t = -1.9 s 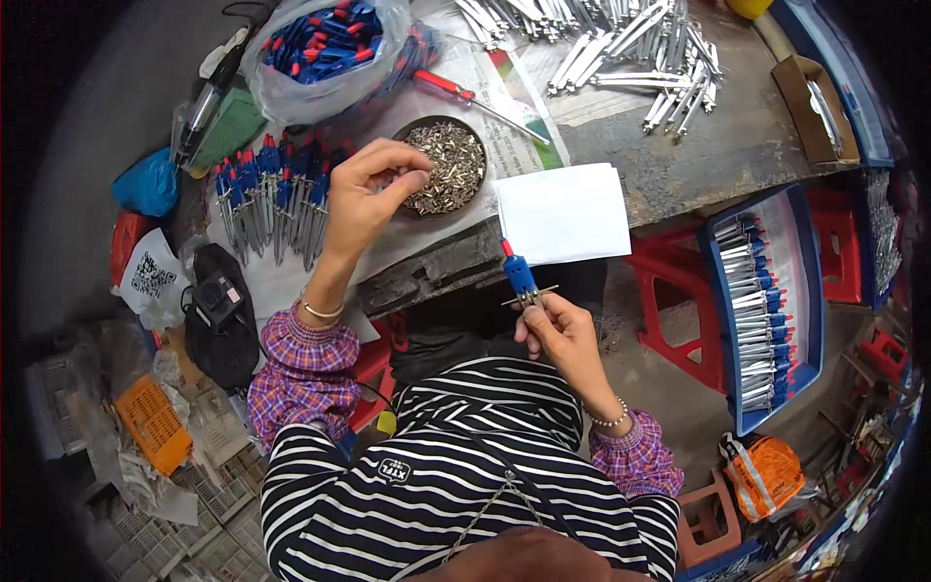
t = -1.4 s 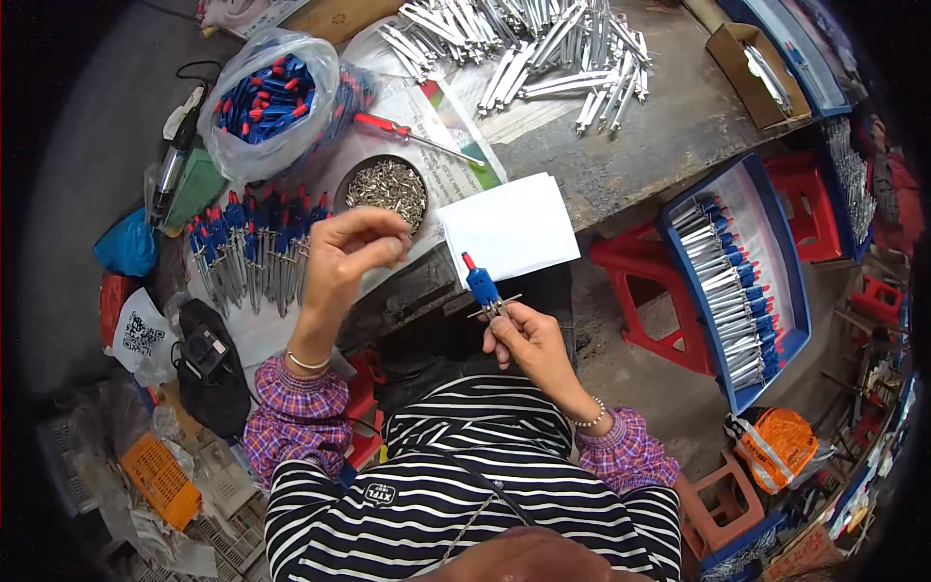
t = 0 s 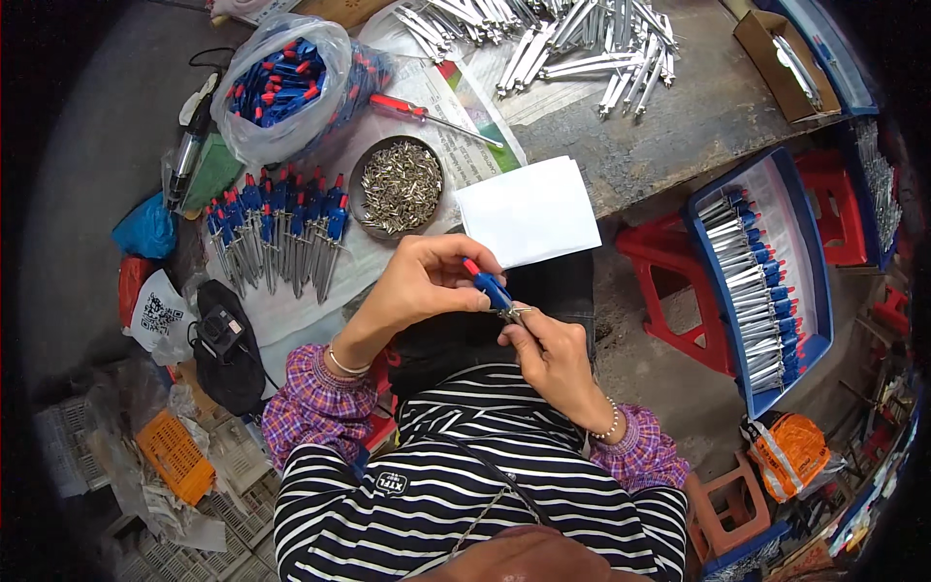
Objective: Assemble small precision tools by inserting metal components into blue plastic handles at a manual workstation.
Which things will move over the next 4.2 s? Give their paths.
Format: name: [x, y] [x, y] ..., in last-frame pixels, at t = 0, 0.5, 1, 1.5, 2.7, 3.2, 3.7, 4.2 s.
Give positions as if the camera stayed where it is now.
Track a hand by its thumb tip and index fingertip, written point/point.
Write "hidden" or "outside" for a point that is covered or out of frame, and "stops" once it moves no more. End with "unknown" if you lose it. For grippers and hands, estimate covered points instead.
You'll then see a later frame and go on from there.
left hand: [484, 303]/[495, 267] [485, 305]/[495, 279] [421, 227]/[425, 196] [379, 204]/[381, 190] [395, 230]/[403, 223] [473, 287]/[476, 276] [472, 292]/[472, 283] [483, 291]/[492, 241]
right hand: [514, 325]/[506, 306] [512, 328]/[506, 317] [518, 321]/[505, 323] [508, 325]/[497, 326] [502, 320]/[488, 320] [503, 323]/[489, 323] [502, 327]/[491, 325] [513, 324]/[498, 322]

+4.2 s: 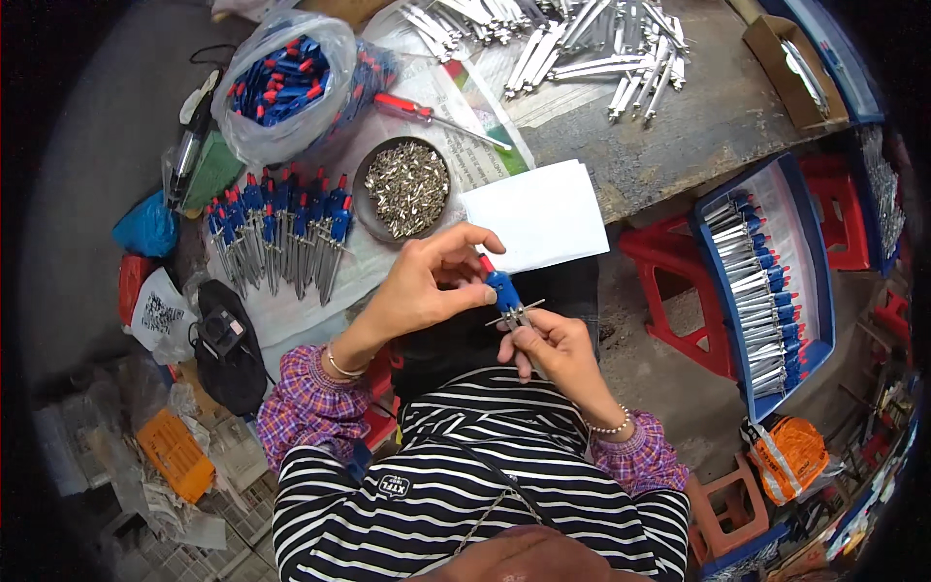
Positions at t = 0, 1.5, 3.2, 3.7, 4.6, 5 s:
metal compass with blue handle and red tip: [509, 303] [600, 232] [590, 267] [520, 297] [509, 336] [511, 332]
red-handled screwdriver: [438, 121] [559, 183] [428, 125] stops
left hand: [487, 297]/[496, 247] [602, 213]/[622, 195] [404, 112]/[430, 103] [488, 294]/[527, 269] [492, 341]/[501, 317] [493, 342]/[501, 318]
right hand: [517, 330]/[502, 328] [598, 244]/[579, 249] [587, 286]/[574, 266] [524, 310]/[514, 292] [510, 334]/[497, 332] [513, 334]/[497, 332]

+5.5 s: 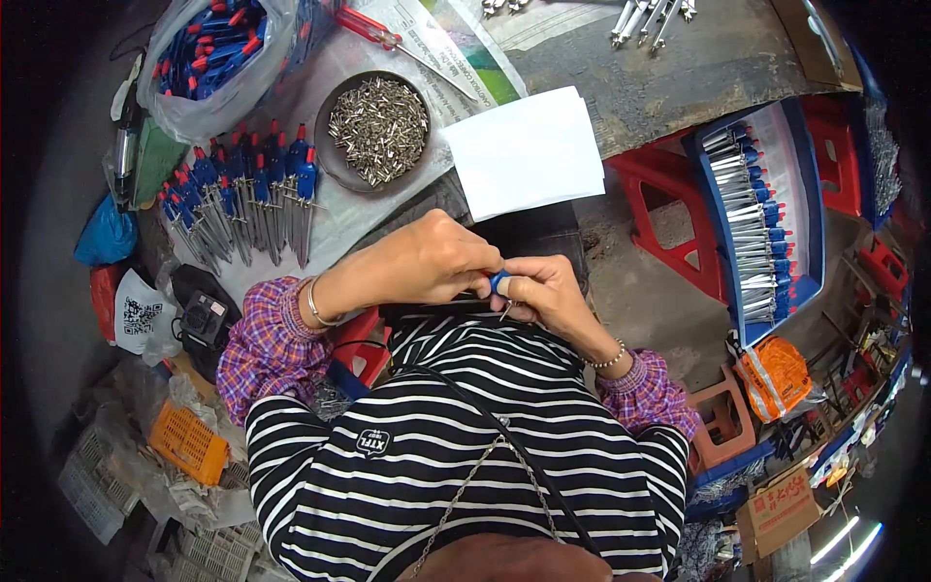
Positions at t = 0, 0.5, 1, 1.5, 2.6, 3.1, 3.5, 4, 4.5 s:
metal compass with blue handle and red tip: [502, 284] [505, 265] [501, 260] [503, 269] [566, 201] [562, 223] [548, 228] [538, 250] [541, 253]
left hand: [487, 296]/[491, 276] [485, 274]/[494, 250] [480, 273]/[498, 239] [489, 282]/[508, 246] [479, 115]/[508, 104] [490, 136]/[521, 120] [523, 224]/[550, 199] [519, 243]/[538, 230] [518, 243]/[537, 232]
right hand: [501, 288]/[485, 287] [505, 271]/[491, 256] [509, 266]/[501, 249] [506, 266]/[498, 273] [569, 202]/[556, 194] [568, 218]/[548, 220] [549, 229]/[531, 226] [535, 251]/[519, 253] [542, 244]/[521, 247]

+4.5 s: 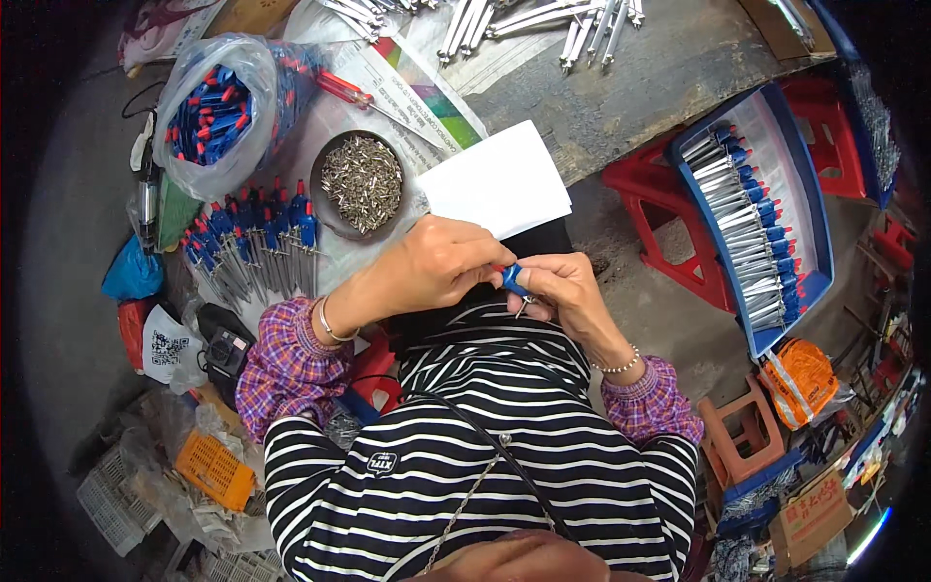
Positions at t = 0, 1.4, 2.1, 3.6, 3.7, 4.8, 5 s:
metal compass with blue handle and red tip: [516, 282] [276, 254] [296, 231] hidden hidden hidden hidden
left hand: [493, 275]/[508, 263] [284, 250]/[278, 209] [280, 224]/[280, 193] [493, 210]/[498, 181] [492, 210]/[497, 183] [499, 209]/[489, 211] [497, 208]/[490, 212]
right hand: [518, 274]/[501, 279] [475, 297]/[463, 272] [647, 90]/[651, 74] [511, 228]/[515, 198] [511, 230]/[513, 201] [492, 247]/[477, 234] [491, 245]/[477, 237]

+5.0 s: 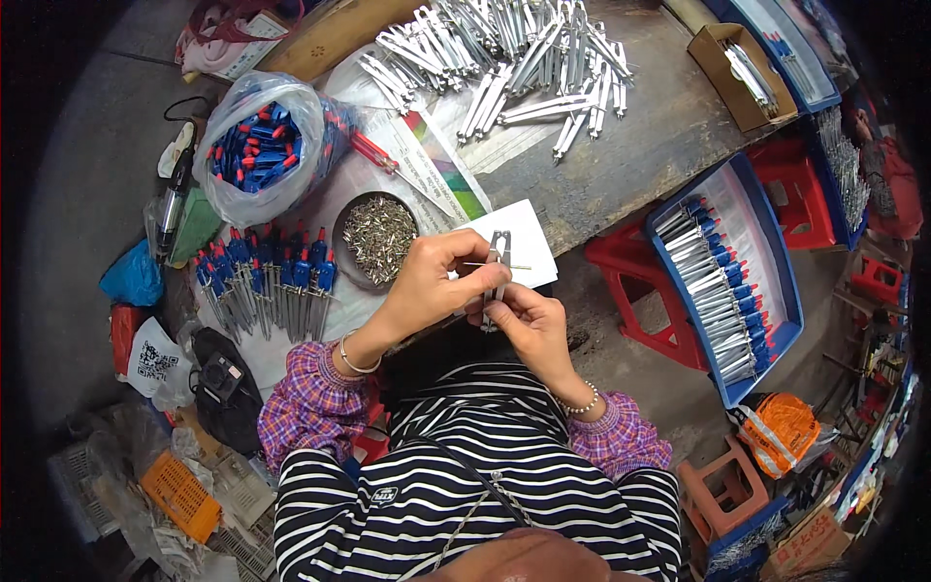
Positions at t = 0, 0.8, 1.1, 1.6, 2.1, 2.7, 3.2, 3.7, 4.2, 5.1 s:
bare metal compass legs with cross screw: [495, 278] [493, 286] [496, 301] [497, 288] [495, 313] [506, 288] [507, 288] [502, 287] [502, 285] [504, 294]
left hand: [497, 273]/[490, 276] [490, 259]/[503, 246] [485, 257]/[489, 255] [491, 259]/[498, 244] [482, 295]/[497, 281] [494, 288]/[495, 268] [503, 295]/[502, 270] [504, 286]/[498, 267] [499, 287]/[491, 279] [489, 275]/[499, 269]
right hand: [489, 305]/[477, 298] [519, 325]/[483, 325] [504, 315]/[477, 309] [497, 309]/[480, 301] [512, 325]/[487, 324] [502, 310]/[493, 288] [502, 313]/[490, 293] [498, 313]/[488, 292] [500, 310]/[488, 290] [507, 311]/[500, 303]

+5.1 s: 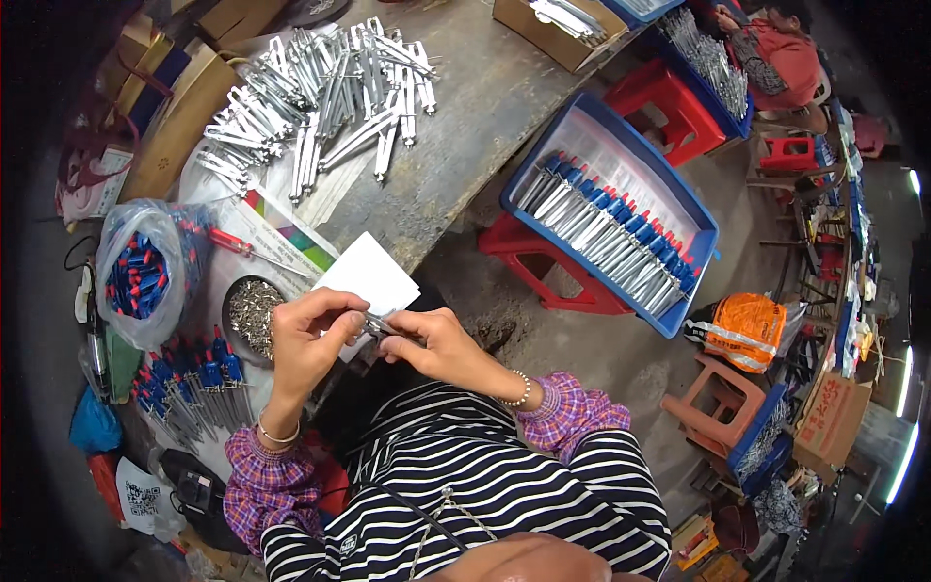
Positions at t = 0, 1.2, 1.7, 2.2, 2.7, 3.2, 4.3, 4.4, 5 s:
red-handled screwdriver: [259, 256] [259, 256] [258, 250] [259, 245] [340, 184] [367, 207] [310, 231] [294, 218] [251, 265]
bare metal compass legs with cross screw: [378, 327] [442, 292] [460, 281] [462, 277] [446, 244] [441, 255] [436, 280] [444, 279] [433, 302]
left hand: [356, 316]/[363, 307] [234, 253]/[246, 230] [232, 247]/[240, 231] [223, 265]/[233, 243] [380, 228]/[381, 203] [403, 235]/[404, 223] [317, 261]/[321, 243] [282, 246]/[290, 225] [254, 261]/[266, 236]
right hand: [387, 342]/[382, 336] [452, 303]/[448, 301] [466, 290]/[470, 293] [472, 286]/[473, 288] [457, 256]/[459, 248] [453, 264]/[455, 257] [432, 287]/[423, 293] [442, 286]/[433, 295] [432, 310]/[427, 316]

